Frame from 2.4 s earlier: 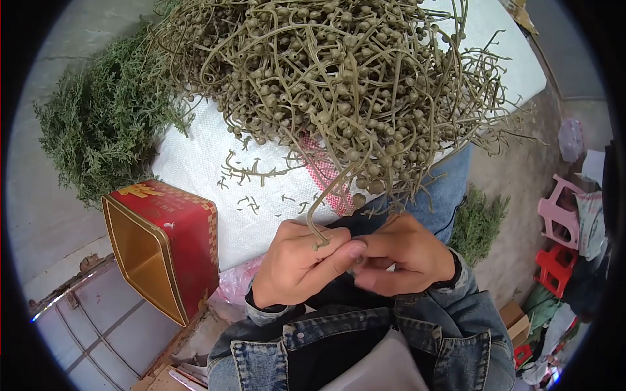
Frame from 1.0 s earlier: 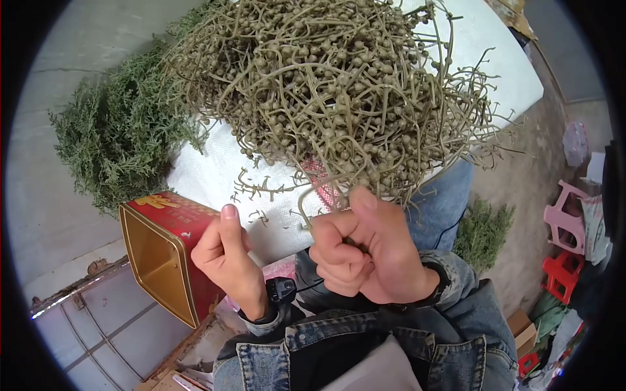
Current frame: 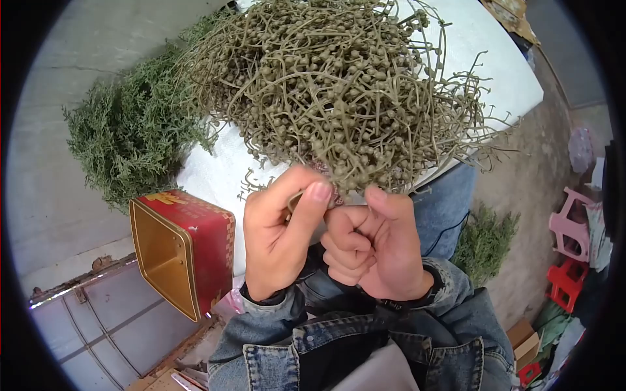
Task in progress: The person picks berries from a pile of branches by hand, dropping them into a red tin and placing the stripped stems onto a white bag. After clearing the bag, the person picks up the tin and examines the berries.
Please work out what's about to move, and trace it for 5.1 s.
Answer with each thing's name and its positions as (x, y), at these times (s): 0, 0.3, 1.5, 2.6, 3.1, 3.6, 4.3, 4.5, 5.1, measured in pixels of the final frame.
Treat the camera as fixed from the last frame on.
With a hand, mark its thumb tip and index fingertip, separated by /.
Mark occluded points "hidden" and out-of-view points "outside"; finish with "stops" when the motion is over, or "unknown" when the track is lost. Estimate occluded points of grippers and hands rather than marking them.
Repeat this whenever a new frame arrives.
thin branch with green berries: (328, 195) (317, 209) (335, 222) (332, 226) (339, 221) (344, 217) (347, 220) (368, 196) (365, 209)
left hand: (324, 185)/(322, 197) (305, 219)/(311, 232) (308, 229)/(326, 245) (317, 245)/(334, 249) (317, 240)/(336, 250) (347, 263)/(341, 256) (345, 251)/(334, 252) (348, 269)/(344, 271) (328, 232)/(315, 226)
right hand: (367, 181)/(371, 245) (326, 213)/(345, 256) (344, 257)/(352, 268) (328, 257)/(333, 254) (368, 249)/(368, 265) (329, 228)/(339, 248) (327, 222)/(325, 224) (344, 195)/(346, 208) (341, 214)/(353, 229)

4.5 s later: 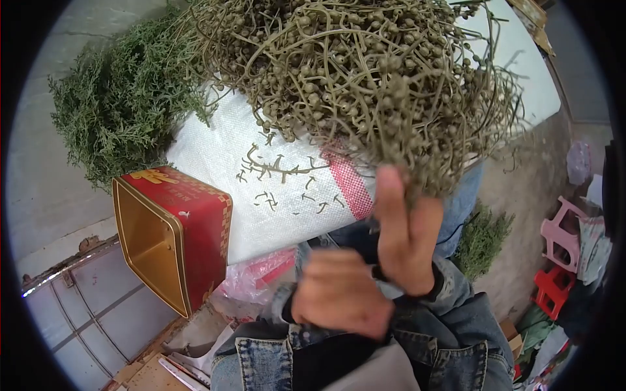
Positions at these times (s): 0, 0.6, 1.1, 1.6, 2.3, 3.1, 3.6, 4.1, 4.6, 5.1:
thin branch with green berries: (403, 188) (401, 203) (393, 207) (407, 207) (399, 211) (394, 208) (390, 209) (390, 198) (374, 201) (362, 193)
left hand: (372, 269)/(366, 271) (359, 229)/(342, 220) (373, 206)/(364, 200) (398, 213)/(392, 214) (402, 234)/(376, 260) (388, 218)/(370, 261) (379, 224)/(363, 265) (354, 212)/(355, 252) (307, 206)/(331, 223) (308, 254)/(263, 244)
right hand: (377, 184)/(375, 199) (372, 206)/(382, 224) (369, 236)/(380, 227) (370, 245)/(388, 237) (390, 258)/(392, 258) (381, 248)/(392, 250) (386, 249)/(387, 251) (467, 260)/(437, 267) (518, 233)/(489, 242) (490, 247)/(468, 265)

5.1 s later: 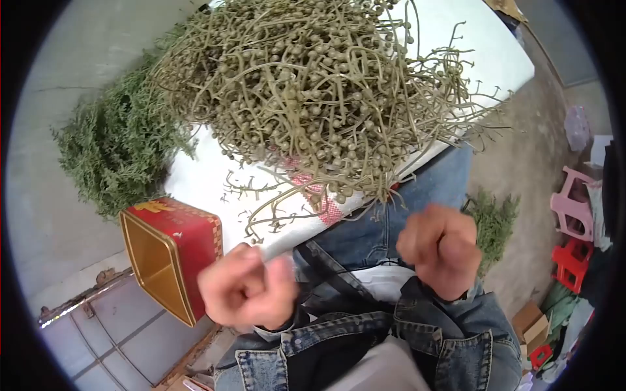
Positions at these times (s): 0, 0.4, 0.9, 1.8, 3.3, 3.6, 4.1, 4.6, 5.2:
thin branch with green berries: (293, 199) (293, 195) (273, 199) (323, 205) (326, 190) (336, 190) (313, 218) (333, 193) (358, 189)
left hand: (247, 252)/(219, 248) (311, 204)/(291, 185) (240, 216)/(243, 217) (333, 243)/(331, 237) (234, 261)/(253, 279) (301, 141)/(285, 150) (278, 200)/(279, 185) (331, 220)/(336, 205) (352, 190)/(351, 209)
right hand: (441, 235)/(430, 256) (379, 257)/(398, 275) (316, 249)/(314, 255) (324, 226)/(318, 220) (317, 201)/(335, 242) (316, 208)/(296, 213) (334, 273)/(372, 280) (330, 217)/(359, 224) (342, 236)/(372, 246)

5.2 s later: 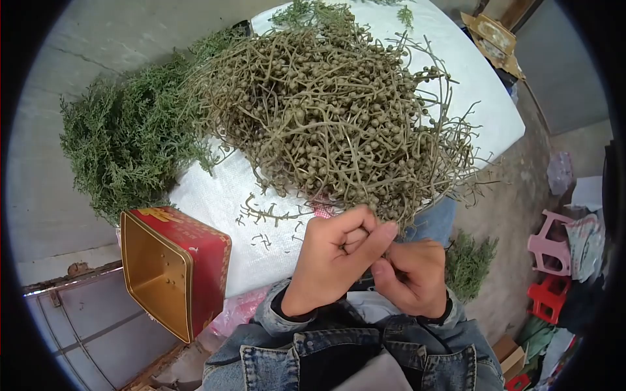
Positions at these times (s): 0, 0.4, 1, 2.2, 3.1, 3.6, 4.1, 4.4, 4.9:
thin branch with green berries: (387, 227) (368, 232) (372, 228) (365, 234) (346, 221) (374, 221) (396, 230) (380, 227) (360, 243)
left hand: (383, 228)/(377, 242) (340, 193)/(351, 223) (370, 216)/(360, 246) (315, 204)/(328, 247) (319, 210)/(321, 247) (282, 211)/(289, 241) (374, 241)/(385, 207) (367, 235)/(359, 212) (342, 250)/(337, 242)
right hand: (370, 264)/(394, 273) (346, 307)/(365, 304) (389, 238)/(387, 261) (391, 279)/(383, 281) (369, 218)/(415, 235) (388, 207)/(422, 231) (404, 232)/(424, 249) (413, 236)/(429, 256) (374, 263)/(401, 275)

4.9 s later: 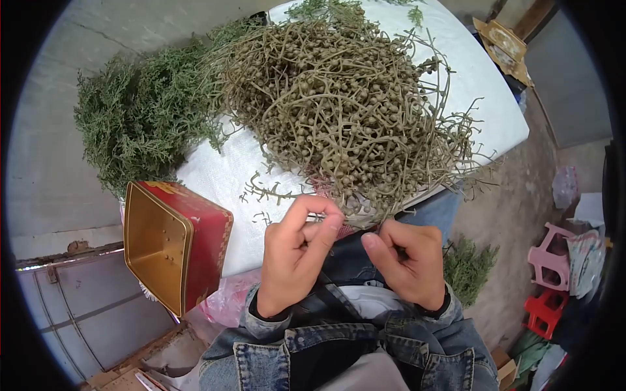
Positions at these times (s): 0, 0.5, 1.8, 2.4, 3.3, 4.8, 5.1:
thin branch with green berries: (357, 219) (352, 223) (340, 220) (344, 219) (347, 220) (348, 217) (352, 221)
left hand: (339, 225)/(335, 217) (337, 248)/(336, 237) (345, 249)/(326, 256) (365, 266)/(340, 258) (370, 268)/(346, 267) (358, 247)/(366, 248) (369, 257)/(365, 254)
right hand: (370, 240)/(397, 256) (365, 240)/(385, 255) (358, 235)/(365, 268) (366, 248)/(375, 272) (370, 251)/(384, 279) (367, 262)/(367, 265) (362, 262)/(371, 254)

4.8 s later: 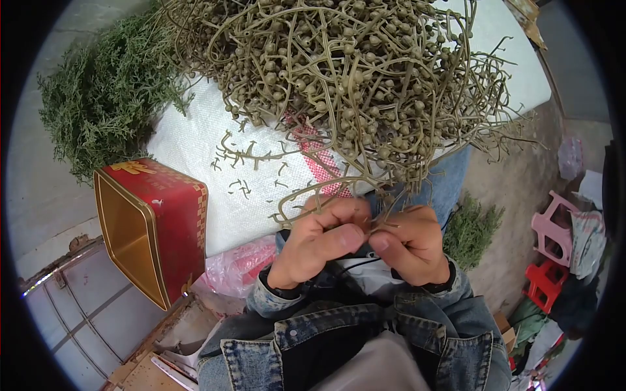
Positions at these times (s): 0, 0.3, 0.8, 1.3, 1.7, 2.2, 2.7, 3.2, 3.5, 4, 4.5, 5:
thin branch with green berries: (344, 184) (350, 187) (352, 178) (367, 190) (359, 186) (358, 184) (355, 185) (354, 197) (348, 183) (352, 192) (360, 184) (342, 175)
left hand: (359, 227)/(370, 224) (374, 237)/(368, 231) (380, 234)/(373, 261) (404, 254)/(394, 280) (407, 249)/(396, 270) (372, 211)/(352, 207) (382, 213)/(366, 201) (371, 235)/(364, 224) (359, 252)/(363, 232) (376, 251)/(364, 236) (373, 238)/(381, 231) (344, 235)/(353, 224)
right hand: (372, 246)/(372, 247) (365, 241)/(376, 231) (377, 247)/(391, 243) (423, 264)/(421, 261) (512, 271)/(481, 281) (474, 217)/(459, 253) (448, 217)/(453, 249) (363, 267)/(415, 252) (362, 252)/(393, 240) (379, 258)/(394, 249) (439, 234)/(423, 260) (435, 233)/(420, 255)

